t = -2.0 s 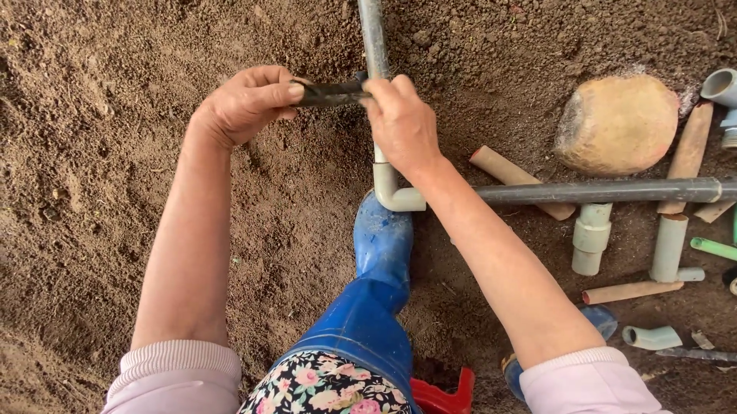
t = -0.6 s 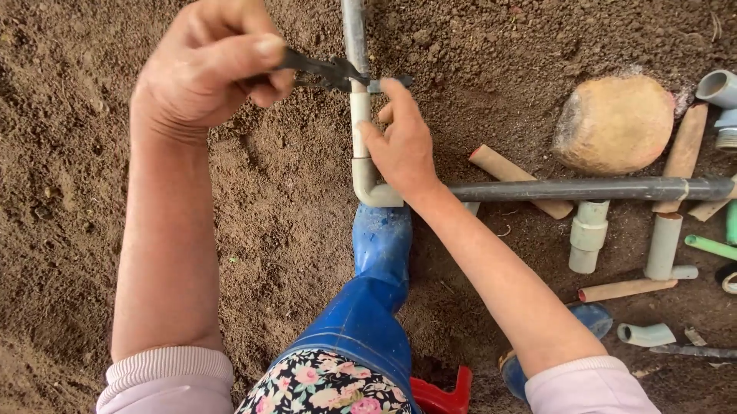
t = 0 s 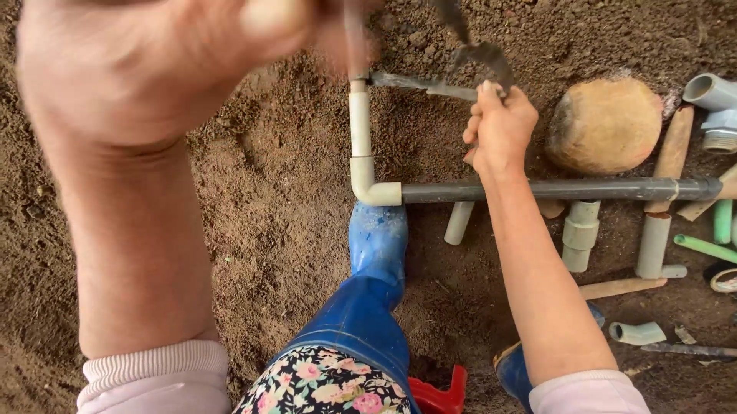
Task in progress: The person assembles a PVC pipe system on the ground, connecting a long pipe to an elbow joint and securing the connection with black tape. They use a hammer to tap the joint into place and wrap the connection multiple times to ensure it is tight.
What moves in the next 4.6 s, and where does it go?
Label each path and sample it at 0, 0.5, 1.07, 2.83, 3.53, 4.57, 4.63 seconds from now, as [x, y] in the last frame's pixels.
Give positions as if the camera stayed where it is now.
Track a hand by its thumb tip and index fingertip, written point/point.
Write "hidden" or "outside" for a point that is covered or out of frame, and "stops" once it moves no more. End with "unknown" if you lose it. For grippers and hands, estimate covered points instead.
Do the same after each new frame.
grey PVC pipe assembly with white elbow: [365, 191] [362, 194] [365, 191] [368, 188] [366, 189] [383, 196] [383, 200]
black rubber strip: [481, 60] [461, 107] [449, 88] hidden [703, 261] stops
left hand: [285, 64]/[309, 16] [341, 64]/[360, 87] [344, 53]/[371, 74] [327, 24]/[362, 41] [370, 14]/[370, 26] [383, 59]/[377, 77] [382, 57]/[376, 79]
right hand: [485, 90]/[479, 91] [480, 113]/[469, 118] [382, 84]/[380, 87] unknown

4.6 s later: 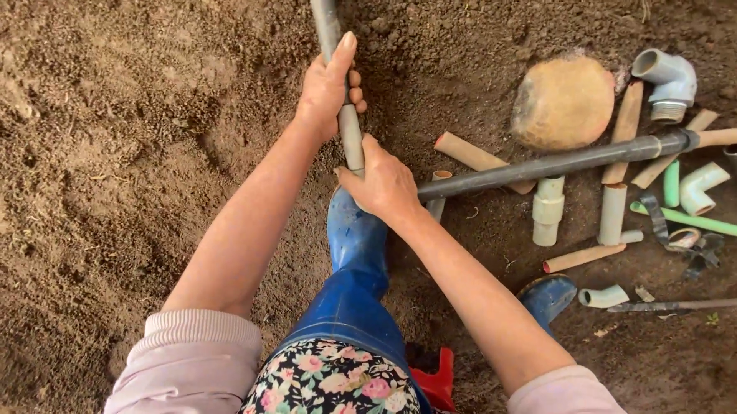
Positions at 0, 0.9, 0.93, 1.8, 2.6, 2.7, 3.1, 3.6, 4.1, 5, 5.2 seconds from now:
black rubber strip: [659, 224] [659, 224] [659, 224] [659, 224] [688, 226] [657, 216] [466, 190] [400, 135] [366, 115] [276, 31] [225, 48]
black rubber strip offcut: hidden hidden hidden hidden hidden hidden hidden hidden hidden [487, 221] [543, 238]
left hand: [353, 36]/[347, 61] [353, 63]/[360, 86] [352, 63]/[361, 86] [295, 81]/[294, 77] [388, 113]/[390, 121] [440, 164]/[441, 163] [469, 168]/[470, 176] [374, 77]/[366, 93] [316, 45]/[317, 54] [217, 20]/[217, 25] [209, 12]/[205, 18]
right hand: [337, 172]/[363, 163] [339, 166]/[365, 140] [343, 166]/[369, 135] [640, 307]/[633, 308] [680, 246]/[686, 245] [648, 237]/[650, 236] [473, 219]/[469, 207] [449, 219]/[442, 208] [448, 220]/[443, 202] [488, 232]/[485, 212] [575, 233]/[592, 213]

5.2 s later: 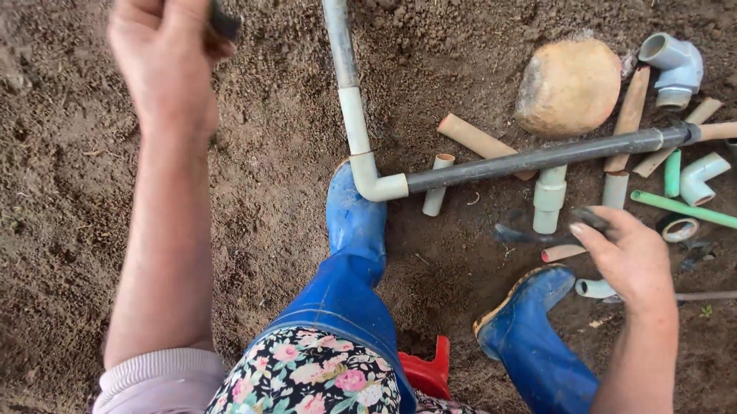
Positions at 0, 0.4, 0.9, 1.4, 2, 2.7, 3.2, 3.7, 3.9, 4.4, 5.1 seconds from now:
black rubber strip: [225, 23] [378, 88] [374, 114] [359, 112] [303, 129] [323, 133] [310, 126] [356, 86] [358, 89] [370, 94] [364, 89]
black rubber strip offcut: [541, 230] [502, 205] stops
left hand: outside [376, 111]/[379, 94] [356, 131]/[363, 100] [351, 126]/[360, 94] [306, 83]/[309, 88] [341, 84]/[349, 81] [333, 87]/[326, 99] [347, 77]/[333, 93] [359, 74]/[336, 90] [382, 47]/[377, 55] [354, 78]/[346, 84]
right hand: [572, 226]/[590, 206] [430, 158]/[425, 155] [377, 100]/[374, 102] [359, 114]/[359, 104] [381, 85]/[371, 83] [361, 81]/[359, 83] [364, 77]/[361, 82] [360, 88]/[356, 80] [355, 93]/[356, 81] [365, 80]/[368, 98] [365, 76]/[368, 76]

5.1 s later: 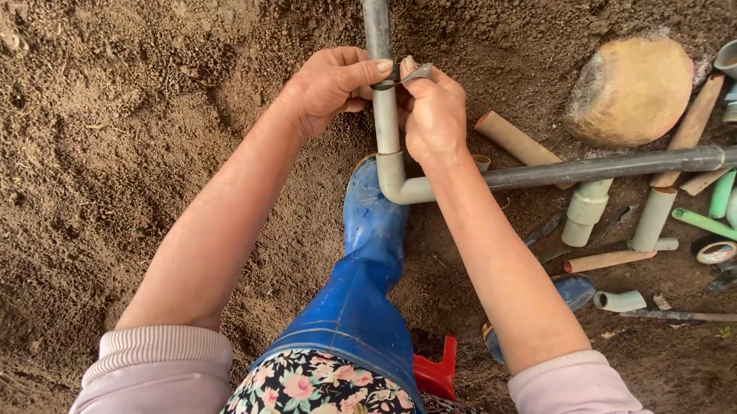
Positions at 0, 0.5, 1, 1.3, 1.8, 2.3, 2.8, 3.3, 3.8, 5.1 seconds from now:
black rubber strip: [395, 77] [398, 77] [406, 77] [417, 73] [418, 76] [413, 79] [398, 81] [392, 87] [388, 87] [351, 91]
left hand: [390, 68]/[379, 73] [394, 65]/[393, 72] [398, 67]/[393, 72] [400, 66]/[394, 68] [406, 67]/[395, 70] [393, 69]/[386, 70] [394, 70]/[388, 70] [394, 80]/[391, 83] [380, 92]/[385, 79] [335, 104]/[326, 113]
right hand: [401, 64]/[403, 64] [410, 60]/[410, 76] [424, 78]/[410, 77] [431, 72]/[430, 59] [442, 77]/[448, 42] [528, 50]/[546, 44] [408, 84]/[404, 86] [395, 85]/[400, 91] [392, 98]/[398, 91] [375, 108]/[374, 79]

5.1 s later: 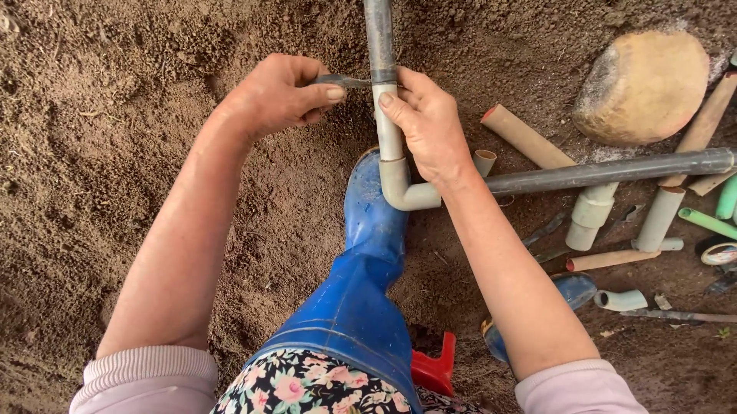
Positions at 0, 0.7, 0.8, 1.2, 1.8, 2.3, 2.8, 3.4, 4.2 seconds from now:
black rubber strip: [355, 82] [355, 80] [358, 77] [375, 79] [397, 82] [394, 77] [379, 79] [394, 82] [392, 72]
left hand: [338, 95]/[329, 105] [321, 68]/[315, 75] [328, 62]/[322, 71] [433, 79]/[421, 106] [377, 71]/[383, 72] [393, 17]/[398, 36] [382, 28]/[388, 53] [391, 57]/[394, 67] [392, 55]/[406, 54]
right hand: [380, 100]/[379, 69] [382, 93]/[382, 69] [383, 94]/[383, 68] [385, 94]/[394, 75] [414, 72]/[412, 80] [380, 115]/[403, 84] [374, 102]/[383, 87] [409, 64]/[418, 75] [406, 55]/[403, 76]

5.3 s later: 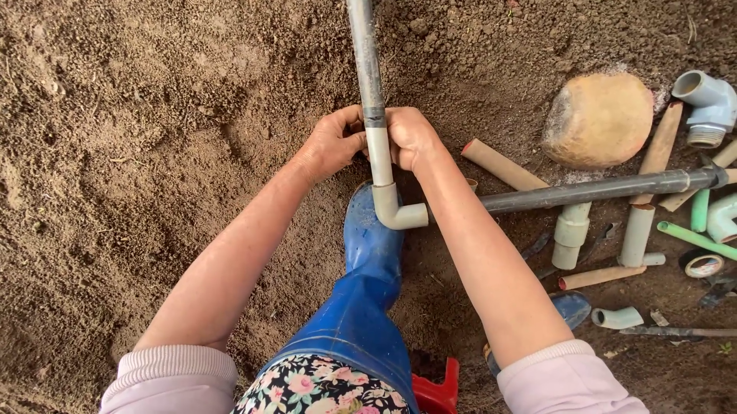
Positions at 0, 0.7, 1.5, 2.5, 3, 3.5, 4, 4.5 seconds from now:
grey PVC pipe assembly with white elbow: [390, 216] [391, 214] [389, 215] [388, 215] [387, 212] [398, 220] [411, 237] [411, 237]
left hand: [376, 135]/[375, 128] [373, 122]/[378, 117] [344, 109]/[340, 114] [371, 109]/[369, 104] [385, 109]/[375, 103] [401, 124]/[387, 116] [344, 187]/[323, 163] unknown
right hand: [370, 121]/[365, 124] [370, 117]/[364, 125] [366, 134]/[367, 111] [378, 108]/[367, 118] [392, 107]/[382, 115] [606, 237]/[608, 224] [634, 333]/[636, 336] [630, 313]/[634, 329]

